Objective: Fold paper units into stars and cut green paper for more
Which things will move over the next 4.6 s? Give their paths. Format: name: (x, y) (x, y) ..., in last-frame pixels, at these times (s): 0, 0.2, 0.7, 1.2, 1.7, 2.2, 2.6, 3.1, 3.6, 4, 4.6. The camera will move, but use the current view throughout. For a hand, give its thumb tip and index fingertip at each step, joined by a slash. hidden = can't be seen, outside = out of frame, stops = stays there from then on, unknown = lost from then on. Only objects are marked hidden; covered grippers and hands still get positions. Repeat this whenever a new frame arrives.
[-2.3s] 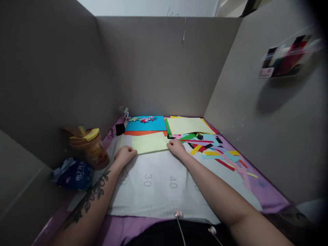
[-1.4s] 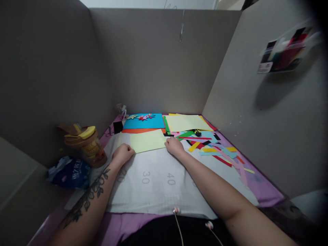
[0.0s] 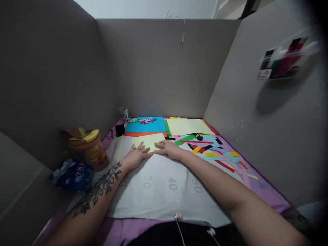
left hand: (142, 156)/(154, 153) (143, 156)/(154, 154) (133, 163)/(136, 164) (131, 156)/(132, 160) (143, 152)/(145, 143) (143, 153)/(144, 145) stops
right hand: (160, 153)/(154, 153) (161, 153)/(154, 154) (174, 154)/(166, 152) (172, 150)/(167, 148) (150, 147)/(150, 141) (150, 147)/(152, 144) (153, 145)/(152, 145) (153, 145)/(152, 145) (152, 144)/(151, 144) stops

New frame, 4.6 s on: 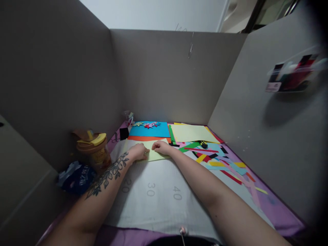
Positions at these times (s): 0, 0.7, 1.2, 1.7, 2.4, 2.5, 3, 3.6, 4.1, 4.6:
left hand: (146, 159)/(149, 151) (140, 165)/(140, 157) (140, 166)/(141, 155) unknown
right hand: (156, 150)/(153, 150) (147, 157)/(144, 149) (145, 160)/(147, 147) (167, 156)/(167, 148) (182, 155)/(174, 152) (182, 156)/(174, 155) (179, 158)/(173, 160) (175, 158)/(169, 158) stops

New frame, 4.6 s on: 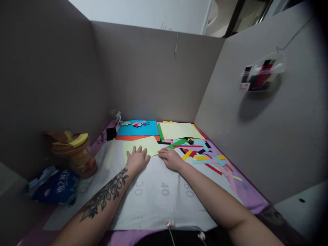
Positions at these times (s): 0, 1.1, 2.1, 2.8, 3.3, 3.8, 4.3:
light green paper sheet: (141, 146) (141, 147) (141, 148) (139, 158) (143, 161) (145, 160) (145, 153)
left hand: (149, 156)/(147, 151) (150, 158)/(146, 149) (147, 163)/(142, 151) (145, 179)/(138, 164) (129, 173)/(131, 176) (128, 161)/(120, 152) (130, 160)/(129, 151)
right hand: (163, 157)/(156, 156) (156, 160)/(152, 151) (160, 148)/(159, 142) (152, 164)/(150, 155) (158, 154)/(158, 151) (162, 153)/(165, 155) (161, 153)/(159, 148)

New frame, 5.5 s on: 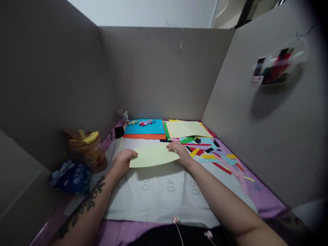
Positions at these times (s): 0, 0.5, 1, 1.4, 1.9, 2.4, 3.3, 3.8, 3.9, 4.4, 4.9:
left hand: (134, 159)/(137, 158) (136, 161)/(133, 166) (136, 159)/(132, 165) (136, 160)/(132, 165) (136, 160)/(132, 165) (136, 160)/(132, 165) (136, 160)/(148, 156) (141, 163)/(152, 160) (141, 164)/(151, 160) (140, 160)/(139, 148) (136, 161)/(135, 144)
right hand: (171, 156)/(169, 153) (170, 156)/(168, 156) (170, 153)/(171, 156) (170, 153)/(170, 156) (170, 152)/(170, 154) (170, 153)/(170, 152) (169, 154)/(162, 150) (164, 158)/(156, 157) (163, 160)/(154, 158) (148, 156)/(147, 154) (139, 153)/(139, 153)

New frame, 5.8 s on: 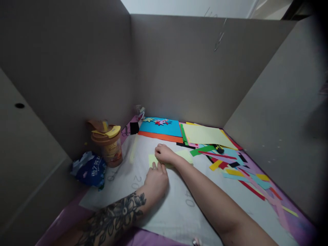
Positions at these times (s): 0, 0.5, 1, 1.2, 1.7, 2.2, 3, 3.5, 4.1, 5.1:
left hand: (161, 177)/(163, 165) (161, 175)/(163, 164) (161, 175)/(162, 163) (162, 176)/(162, 163) (165, 174)/(162, 166) (164, 173)/(162, 164) (174, 177)/(175, 165) (174, 177)/(174, 164) (177, 178)/(175, 165) (168, 167)/(164, 158)
right hand: (157, 153)/(156, 156) (157, 152)/(156, 154) (156, 152)/(156, 154) (156, 152)/(155, 154) (180, 153)/(183, 156) (185, 151)/(186, 155) (185, 150)/(187, 155) (187, 152)/(188, 156) (180, 174)/(173, 163) (197, 164)/(194, 158)

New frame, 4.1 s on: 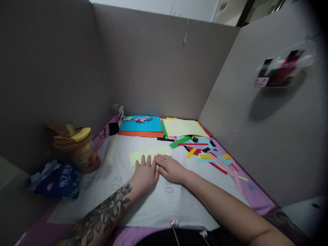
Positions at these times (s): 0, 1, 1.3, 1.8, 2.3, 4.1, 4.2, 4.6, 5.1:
light green paper sheet: (150, 154) (153, 154) (153, 153) (154, 145) (151, 140) (154, 142) (153, 143) (148, 140) (154, 145)
left hand: (157, 172)/(156, 160) (148, 163)/(144, 156) (154, 160)/(151, 157) (146, 142)/(147, 149) (150, 146)/(151, 151) (156, 148)/(158, 149) (157, 149)/(156, 149) (145, 144)/(142, 143) (151, 147)/(152, 146)
right hand: (159, 168)/(153, 159) (175, 156)/(173, 150) (173, 149)/(170, 146) (159, 150)/(161, 153) (159, 153)/(158, 152) (158, 147)/(160, 151) (157, 148)/(159, 152) (176, 138)/(179, 140) (170, 144)/(165, 142)

